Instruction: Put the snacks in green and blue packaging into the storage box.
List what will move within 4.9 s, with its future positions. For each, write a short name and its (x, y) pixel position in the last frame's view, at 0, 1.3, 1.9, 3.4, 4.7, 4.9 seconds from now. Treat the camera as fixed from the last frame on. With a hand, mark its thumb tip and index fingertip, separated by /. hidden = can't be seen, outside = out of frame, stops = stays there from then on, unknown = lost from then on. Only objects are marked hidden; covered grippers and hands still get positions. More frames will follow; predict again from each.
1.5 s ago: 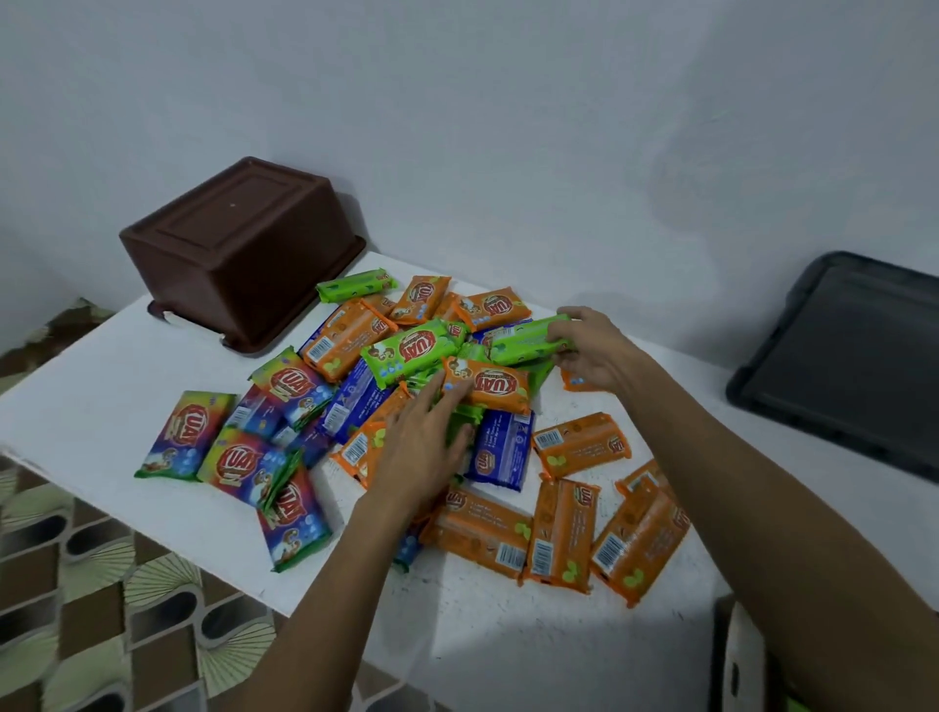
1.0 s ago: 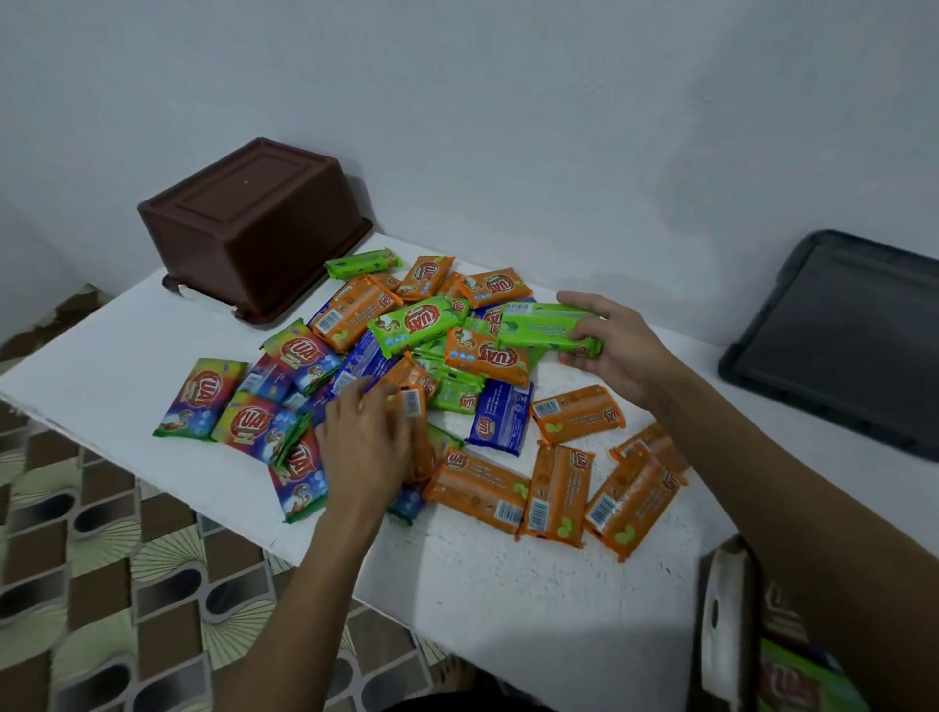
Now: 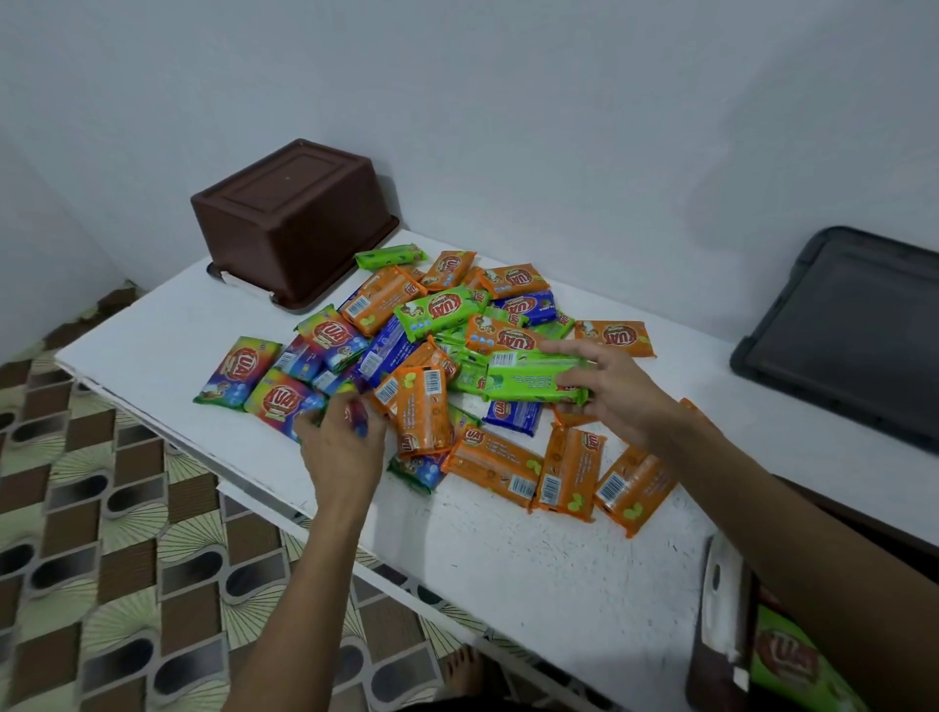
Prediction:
green snack packet: (534, 377) (846, 452) outside (829, 662) (813, 667) (813, 667)
rainbow blue-green snack packet: (349, 410) (656, 408) (757, 441) (779, 453) (881, 570) (839, 583)
left hand: (377, 411)/(353, 392) (647, 385)/(619, 374) (750, 418)/(721, 408) (777, 428)/(756, 419) (801, 465)/(788, 449) (777, 488)/(781, 467)
right hand: (552, 374)/(535, 347) (863, 457)/(829, 430) outside/(919, 490) (879, 678)/(841, 628) outside (911, 612)/(898, 571)

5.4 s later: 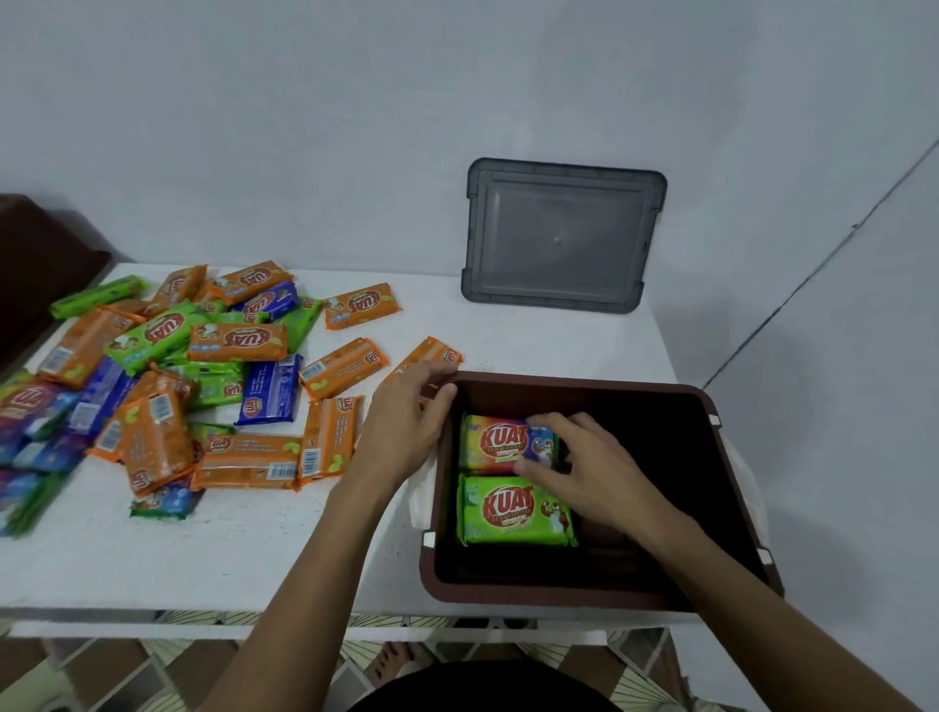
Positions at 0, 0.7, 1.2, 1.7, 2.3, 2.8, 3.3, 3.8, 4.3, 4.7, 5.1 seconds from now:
green snack packet: (301, 321) (301, 321) (301, 321) (301, 321) (301, 321) (302, 327) (307, 336) (300, 321) (306, 290) (273, 327) (256, 349)
rainbow blue-green snack packet: (29, 401) (29, 401) (29, 401) (29, 401) (29, 401) (29, 401) (29, 401) (29, 401) (29, 401) (29, 401) (8, 398)
left hand: (449, 382)/(454, 362) (450, 381)/(455, 361) (374, 390)/(380, 376) (214, 377)/(206, 360) (216, 372)/(185, 335) (186, 359)/(189, 355) (178, 356)/(187, 359) (181, 364)/(184, 353) (217, 403)/(220, 383) (99, 417)/(83, 399) (51, 387)/(37, 387)
right hand: (515, 464)/(528, 418) (504, 537)/(513, 431) (443, 375)/(447, 355) (304, 320)/(299, 313) (291, 328)/(265, 313) (307, 325)/(264, 313) (312, 335)/(261, 316) (307, 344)/(281, 303) (311, 282)/(310, 279) (273, 318)/(272, 296) (256, 335)/(247, 324)

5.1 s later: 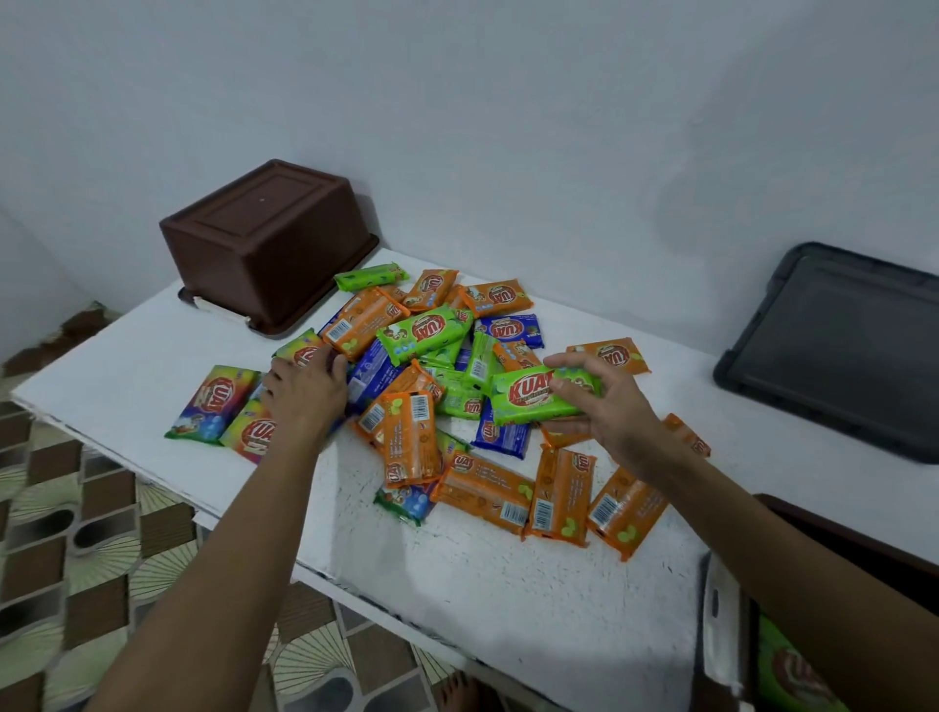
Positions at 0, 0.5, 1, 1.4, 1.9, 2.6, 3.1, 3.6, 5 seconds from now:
green snack packet: (543, 392) (544, 405) (570, 404) (687, 434) (927, 569) (839, 623) (829, 679) (810, 675) (807, 678)
rainbow blue-green snack packet: (301, 354) (309, 346) (371, 330) (554, 365) (780, 461) (799, 492) (802, 493) (801, 494) (879, 604)
left hand: (337, 357)/(321, 350) (346, 364)/(302, 332) (379, 331)/(331, 281) (554, 348)/(526, 309) (772, 442)/(727, 405) (775, 469)/(739, 444) (775, 468)/(745, 444) (775, 467)/(744, 442) (774, 506)/(771, 493)
right hand: (553, 381)/(543, 365) (554, 401)/(544, 379) (585, 403)/(573, 378) (711, 448)/(703, 410) outside (920, 657)/(896, 616) outside/(881, 676) outside/(875, 679) (938, 617)/(916, 571)

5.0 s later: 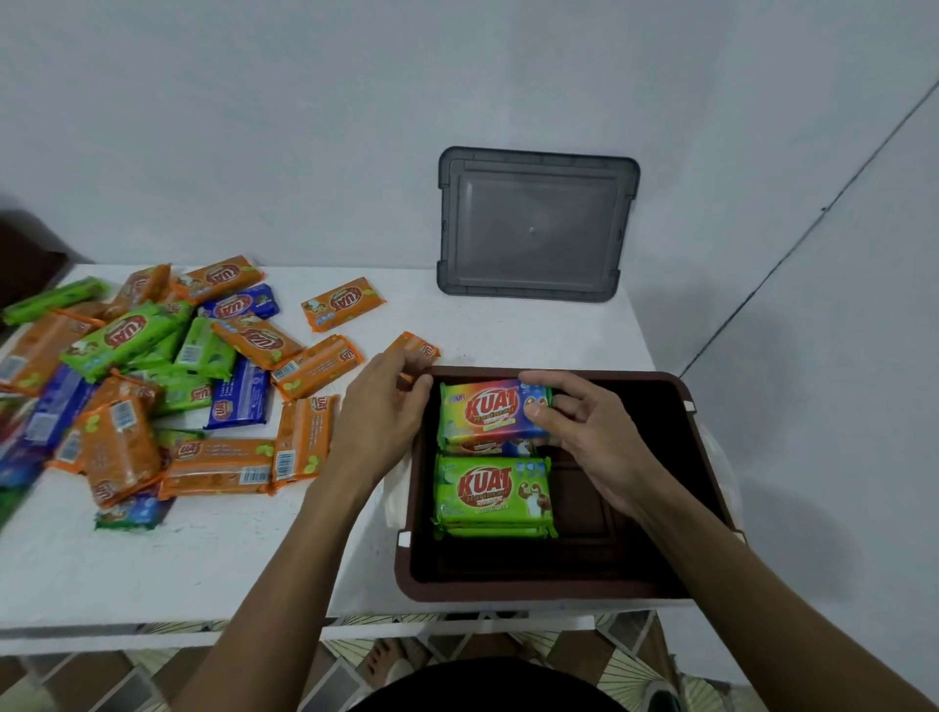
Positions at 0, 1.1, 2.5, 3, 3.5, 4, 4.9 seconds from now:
rainbow blue-green snack packet: (494, 413) (485, 430) stops
blue snack packet: (239, 393) (239, 393) (239, 393) (240, 403) (239, 359) (284, 359) (336, 352)
left hand: (425, 372)/(427, 363) (406, 398)/(416, 366) (145, 453)/(129, 430) (144, 452)/(131, 430) (203, 476)/(202, 430) (232, 485)/(231, 424) (203, 372)/(164, 347)
right hand: (532, 404)/(523, 378) (483, 379)/(477, 364) (222, 419)/(199, 405) (242, 426)/(211, 403) (237, 343)/(219, 329) (284, 342)/(271, 320) (340, 358)/(362, 327)

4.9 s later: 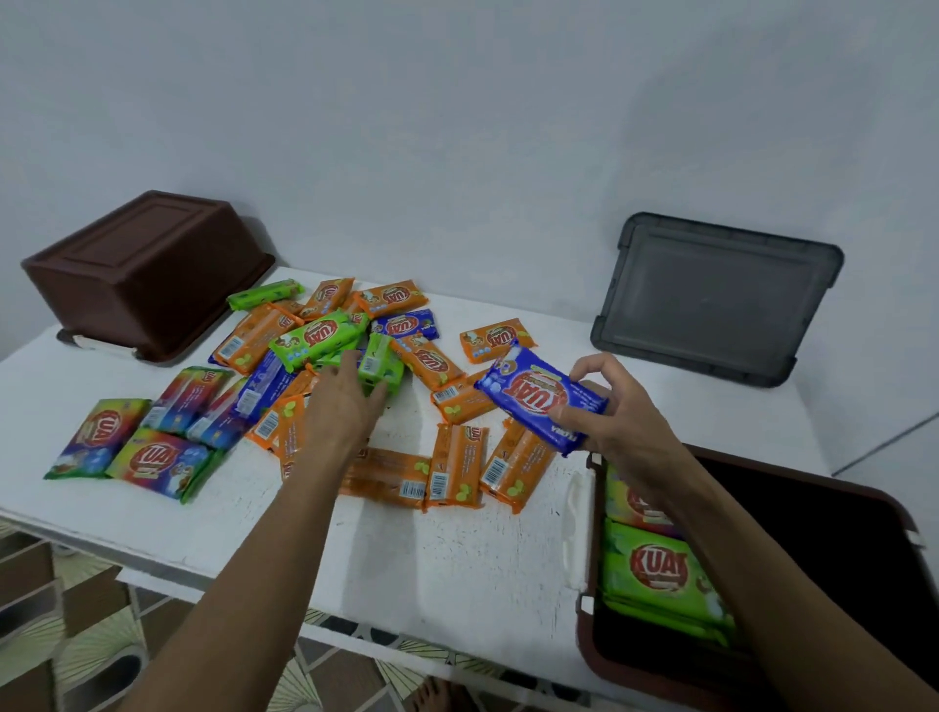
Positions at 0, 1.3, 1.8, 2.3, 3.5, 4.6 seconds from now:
blue snack packet: (541, 396) (692, 444) (839, 523) (765, 550) (765, 559) (765, 559)
green snack packet: (380, 361) (545, 346) (660, 398) (666, 406) (767, 464) (896, 529)
left hand: (386, 383)/(359, 354) (530, 378)/(534, 352) (639, 425)/(645, 389) (642, 430)/(650, 394) (705, 464)/(746, 446) (675, 479)/(686, 438)
right hand: (550, 404)/(568, 378) (721, 439)/(705, 400) (869, 526)/(852, 482) (774, 565)/(764, 522) (836, 425)/(776, 431) (886, 544)/(859, 498)

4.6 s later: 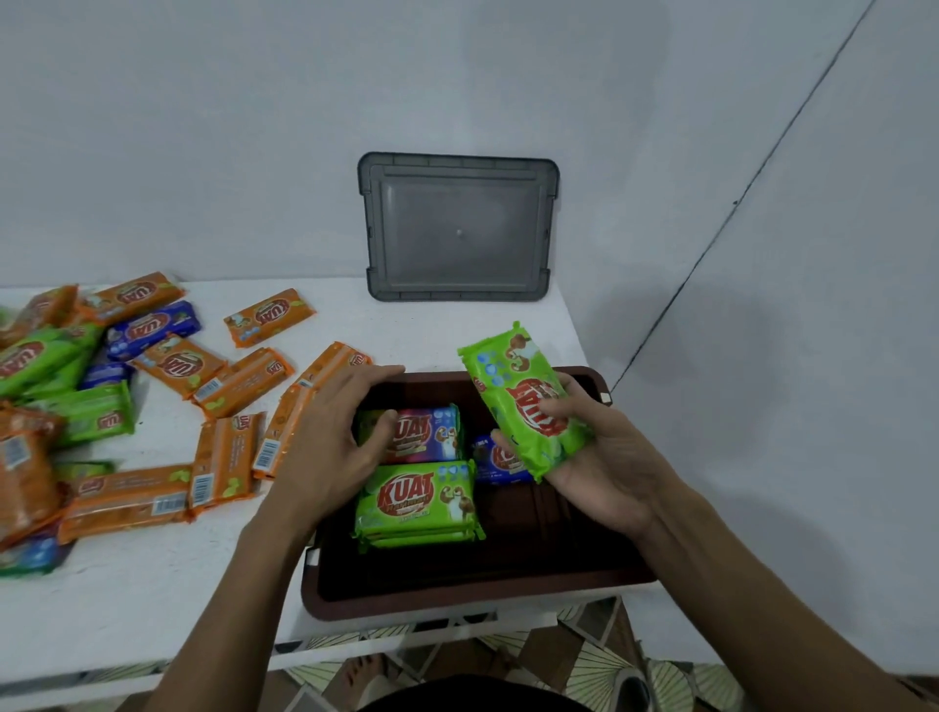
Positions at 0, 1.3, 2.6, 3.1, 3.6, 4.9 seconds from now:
green snack packet: (524, 398) (516, 500) (501, 516) hidden hidden hidden
green snack packet: (88, 414) (88, 414) (88, 414) (88, 414) (88, 414) (154, 370)
left hand: (393, 409)/(401, 368) (392, 412)/(403, 376) (246, 422)/(257, 398) (98, 483)/(105, 458) (43, 467)/(34, 448) (103, 397)/(103, 353)
right hand: (534, 413)/(525, 379) (540, 481)/(522, 475) (394, 352)/(378, 346) (180, 384)/(170, 372) (87, 401)/(87, 365) (157, 352)/(154, 345)

